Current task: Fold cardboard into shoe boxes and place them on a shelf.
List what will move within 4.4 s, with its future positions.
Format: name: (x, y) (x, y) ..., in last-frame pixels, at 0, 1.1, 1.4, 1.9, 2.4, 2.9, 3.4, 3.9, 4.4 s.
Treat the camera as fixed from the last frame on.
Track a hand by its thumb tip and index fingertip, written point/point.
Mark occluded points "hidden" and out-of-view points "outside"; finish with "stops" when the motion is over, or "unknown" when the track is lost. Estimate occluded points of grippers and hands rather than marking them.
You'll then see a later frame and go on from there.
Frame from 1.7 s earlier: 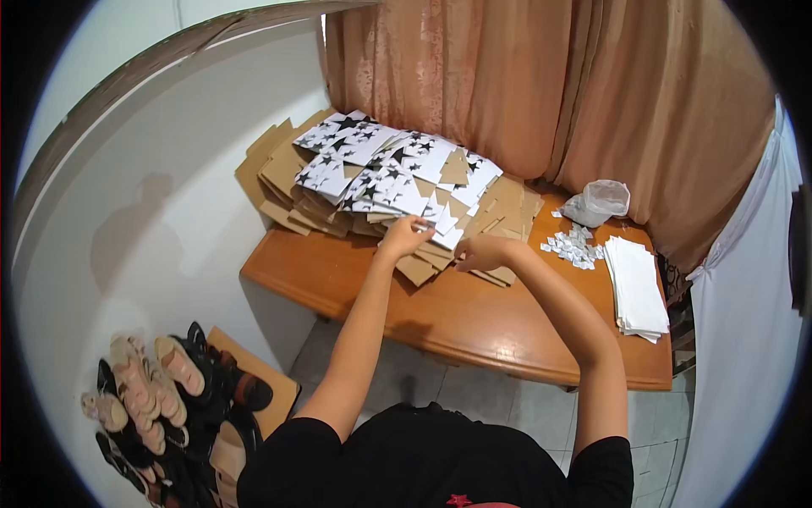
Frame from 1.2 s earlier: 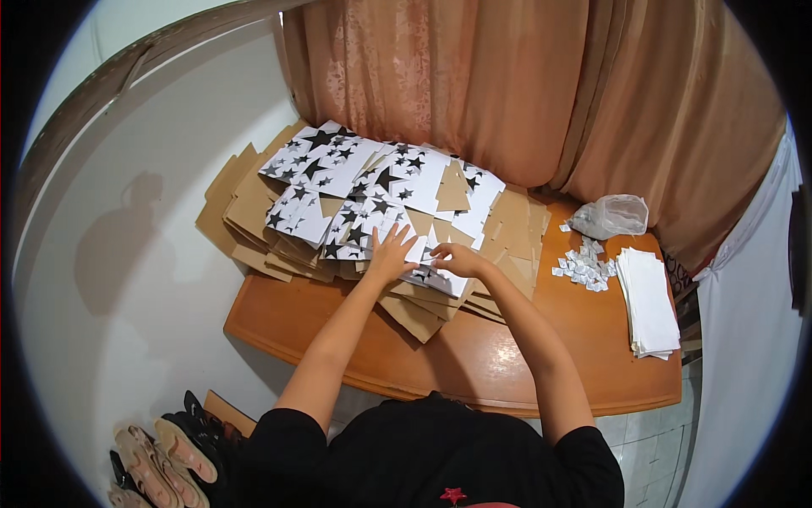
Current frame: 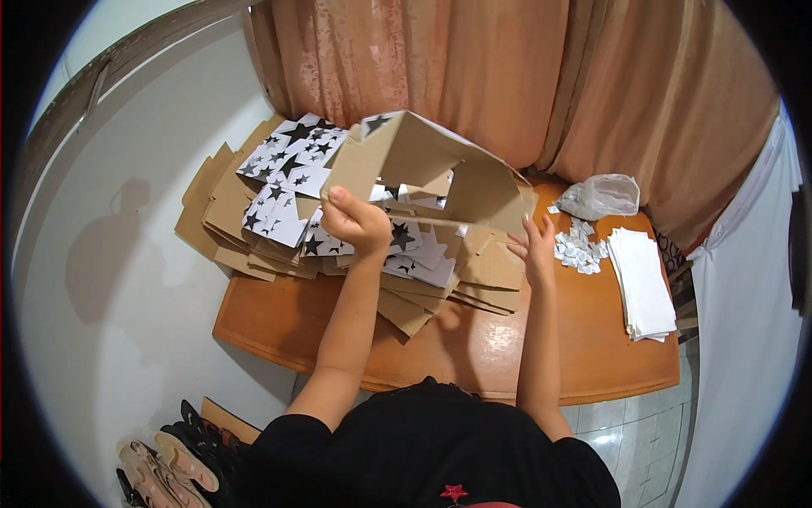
star-patterned cardboard shoe box: (429, 178) (592, 338) (581, 348) (579, 343) (582, 341) (585, 349) (579, 349) stops
left hand: (332, 188)/(348, 191) (487, 328)/(487, 319) (491, 349)/(471, 333) (516, 346)/(505, 329) (526, 351)/(526, 323) (538, 392)/(515, 333) (540, 391)/(532, 335) (565, 386)/(550, 344) (565, 374)/(543, 338)
right hand: (528, 215)/(541, 215) (640, 347)/(647, 330) (624, 350)/(624, 340) (612, 348)/(619, 341) (610, 347)/(617, 334) (612, 345)/(629, 317) (600, 365)/(606, 337) (635, 351)/(634, 351) (585, 346)/(605, 318)

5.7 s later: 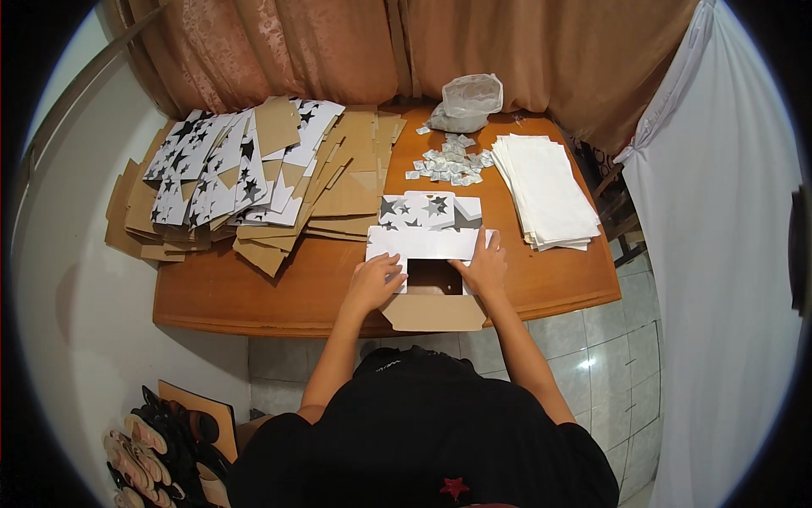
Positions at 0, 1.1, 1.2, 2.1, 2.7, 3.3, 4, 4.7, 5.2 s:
star-patterned cardboard shoe box: (429, 259) (431, 256) (434, 256) (448, 253) (436, 220) (447, 223) (453, 210) (454, 218) (444, 221)
left hand: (405, 278)/(399, 268) (400, 262)/(386, 242) (400, 263)/(383, 239) (401, 284)/(389, 254) (455, 289)/(457, 281) (459, 264)/(462, 245) (405, 254)/(399, 240) (406, 267)/(402, 262) (395, 257)/(391, 246)
right hand: (452, 262)/(486, 229) (468, 253)/(483, 234) (462, 259)/(481, 234) (498, 247)/(526, 234) (500, 234)/(496, 233) (507, 225)/(513, 224) (508, 197)/(523, 188) (492, 198)/(505, 184) (471, 203)/(487, 182)

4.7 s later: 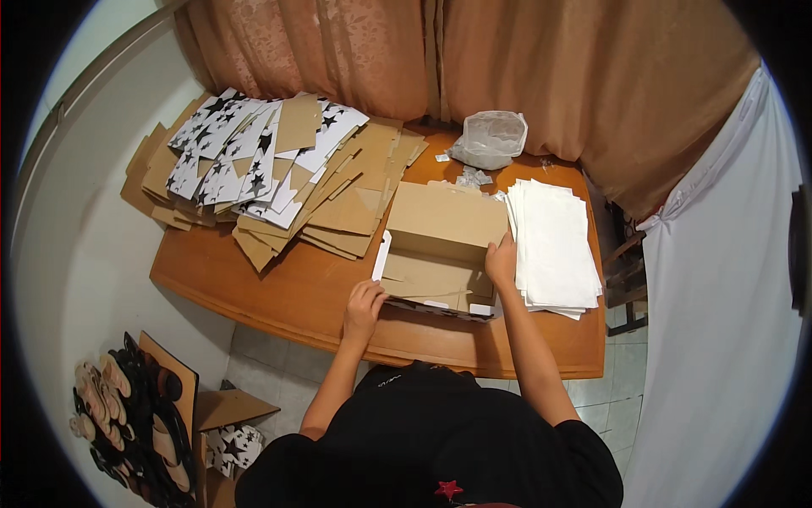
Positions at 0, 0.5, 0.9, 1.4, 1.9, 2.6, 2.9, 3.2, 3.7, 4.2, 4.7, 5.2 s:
white tissue paper sheet: (554, 245) (554, 245) (554, 245) (555, 246) (542, 269) (451, 235) (440, 243) (436, 243) (431, 244) (433, 246) stops
left hand: (383, 297)/(380, 290) (375, 283)/(375, 272) (453, 270)/(453, 246) (516, 297)/(520, 282) (529, 256)/(529, 263) (417, 241)/(423, 226) (408, 247)/(403, 230) (422, 258)/(418, 234) (447, 292)/(442, 288) (442, 289)/(439, 295) (451, 295)/(433, 300) (455, 234)/(455, 215)
right hand: (493, 243)/(510, 231) (470, 244)/(492, 225) (507, 269)/(522, 255) (532, 297)/(536, 295) (524, 298)/(529, 297) (468, 256)/(473, 244) (457, 238)/(462, 218) (449, 233)/(447, 211) (447, 236)/(449, 213) (443, 233)/(449, 211) (443, 234)/(450, 212) (478, 193)/(482, 184)

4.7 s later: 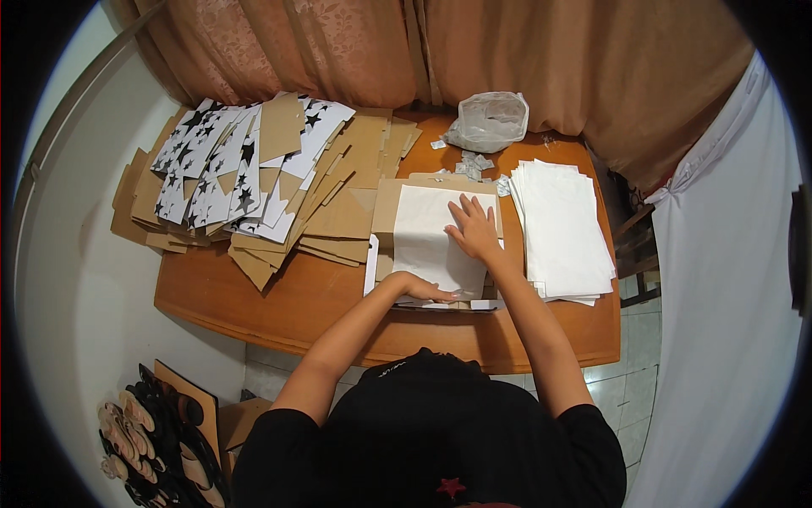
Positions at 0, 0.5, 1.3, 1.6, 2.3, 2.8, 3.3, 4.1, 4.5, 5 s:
white tissue paper sheet: (440, 243) (442, 246) (444, 252) (447, 253) (444, 255) (436, 247) (434, 249) (438, 275) stops
small silica gel packet: hidden hidden hidden (520, 165) (443, 263) (443, 263) (443, 263) hidden hidden hidden
left hand: (461, 297)/(443, 299) (459, 229)/(458, 208) (454, 238)/(448, 218) (427, 221)/(402, 199) (417, 214)/(408, 209) (390, 208)/(385, 205) (392, 237)/(389, 227) (428, 294)/(425, 289) (434, 301)/(419, 292) (379, 285)/(367, 264)
right hand: (446, 229)/(452, 205) (479, 182)/(483, 171) (481, 178)/(482, 177) (512, 175)/(511, 170) (483, 235)/(490, 219) (482, 230)/(496, 214) (484, 241)/(487, 234) (481, 274)/(471, 274) (456, 281)/(457, 274) (508, 210)/(516, 209)

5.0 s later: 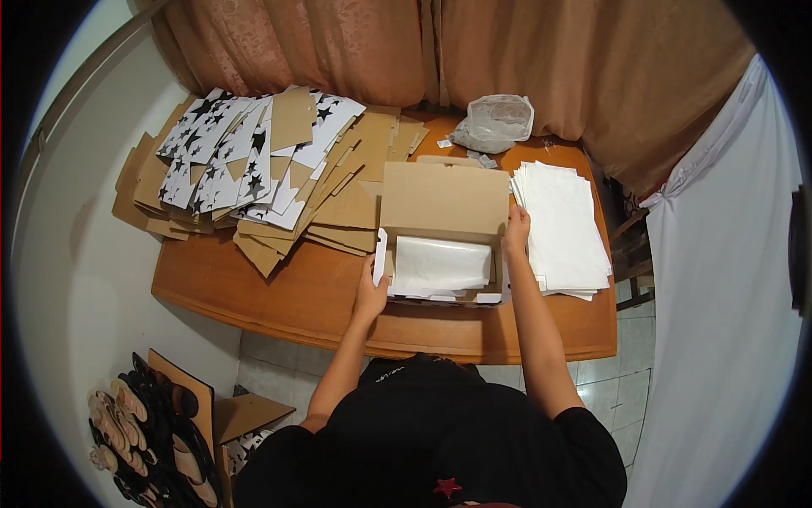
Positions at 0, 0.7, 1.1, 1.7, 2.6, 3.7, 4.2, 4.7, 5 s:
star-patterned cardboard shoe box: (444, 248) (444, 262) (443, 262) (439, 254) (440, 253) (439, 253) (432, 284) (388, 329) (262, 425)
left hand: (384, 275)/(373, 255) (432, 311)/(422, 298) (434, 318)/(431, 296) (424, 306)/(433, 291) (428, 293)/(434, 288) (429, 289)/(431, 278) (427, 315)/(394, 297) (401, 380)/(373, 358) (299, 475)/(261, 452)
right hand: (509, 207)/(515, 207) (497, 286)/(501, 277) (473, 293)/(486, 273) (472, 285)/(473, 270) (448, 291)/(449, 288) (457, 263)/(464, 246) (482, 275)/(482, 266) (441, 370)/(436, 332) (336, 467)/(309, 424)

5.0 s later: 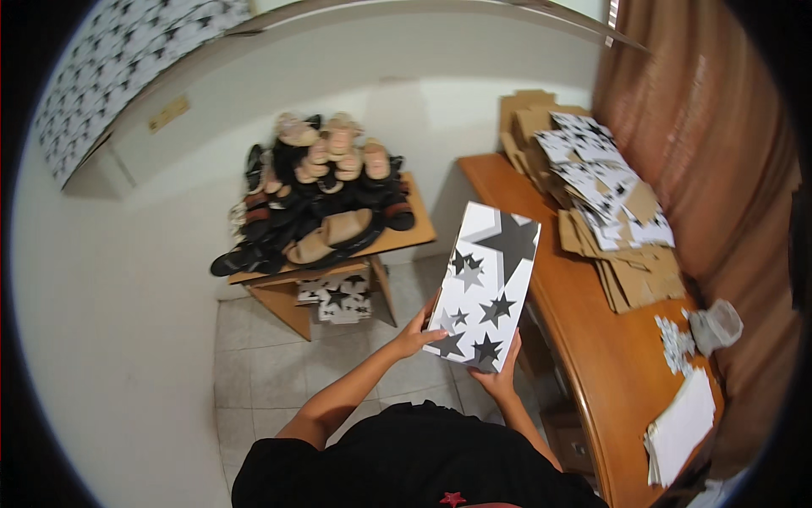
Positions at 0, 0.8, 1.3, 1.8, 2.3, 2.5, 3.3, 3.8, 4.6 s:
star-patterned cardboard shoe box: (483, 287) outside outside hidden outside hidden hidden hidden hidden
left hand: (445, 335)/(438, 294) (233, 83)/(210, 55) outside unknown
right hand: (466, 366)/(515, 325) (277, 57)/outside unknown

